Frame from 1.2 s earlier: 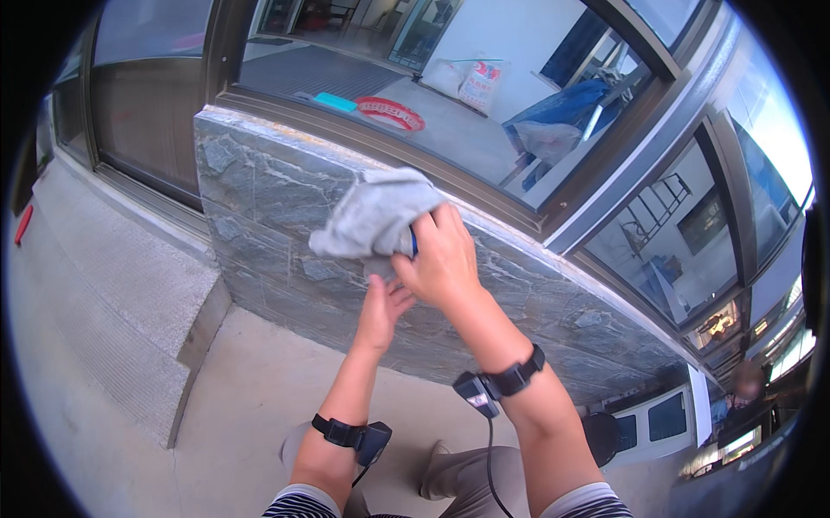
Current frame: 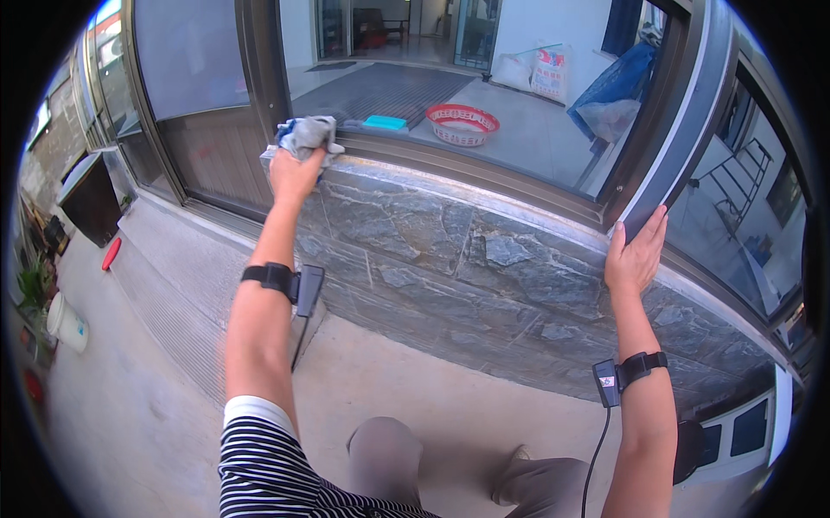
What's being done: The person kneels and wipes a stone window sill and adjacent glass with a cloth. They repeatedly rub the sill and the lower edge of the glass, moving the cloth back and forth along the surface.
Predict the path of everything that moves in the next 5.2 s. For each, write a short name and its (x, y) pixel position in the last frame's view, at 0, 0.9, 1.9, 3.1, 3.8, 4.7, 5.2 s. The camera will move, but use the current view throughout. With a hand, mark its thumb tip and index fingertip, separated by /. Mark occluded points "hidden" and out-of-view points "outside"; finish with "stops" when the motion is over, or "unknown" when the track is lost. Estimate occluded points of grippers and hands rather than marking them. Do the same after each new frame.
grey and blue cleaning cloth: (306, 139) (328, 179) (306, 212) (324, 212) (364, 228) (500, 298) (368, 274)
left hand: (324, 147)/(306, 140) (332, 180)/(325, 164) (296, 191)/(285, 191) (336, 203)/(321, 207) (373, 230)/(336, 210) (484, 290)/(493, 298) (348, 262)/(356, 271)

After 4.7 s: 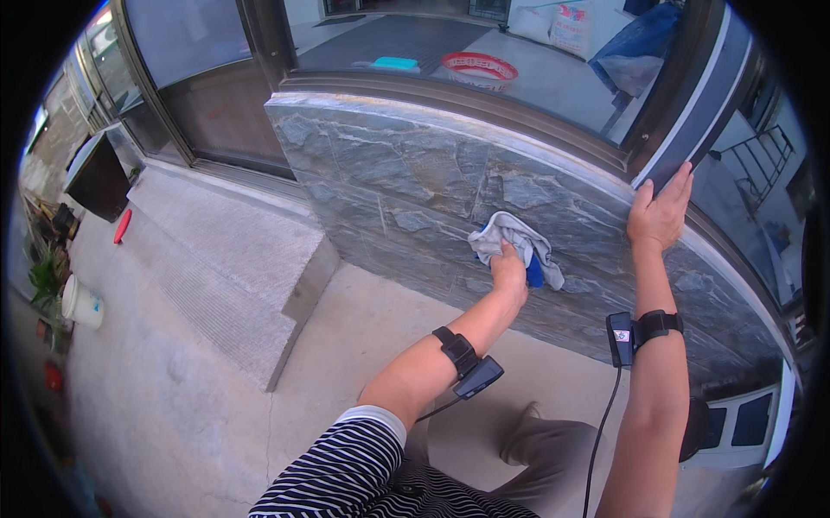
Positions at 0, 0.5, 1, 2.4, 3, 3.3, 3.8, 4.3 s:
grey and blue cleaning cloth: (517, 246) (381, 219) (541, 252) (552, 229) (523, 280) (475, 343) (419, 376) (448, 369)
left hand: (500, 237)/(510, 246) (360, 207)/(369, 216) (560, 281)/(584, 274) (546, 226)/(574, 216) (525, 292)/(542, 289) (475, 329)/(490, 316) (407, 345)/(432, 341) (443, 348)/(456, 343)
right hand: (650, 179)/(689, 161) (645, 179)/(687, 161) (638, 181)/(683, 162) (633, 178)/(680, 159) (634, 179)/(679, 159) (633, 179)/(676, 159) (514, 447)/(518, 436) (518, 466)/(523, 457)

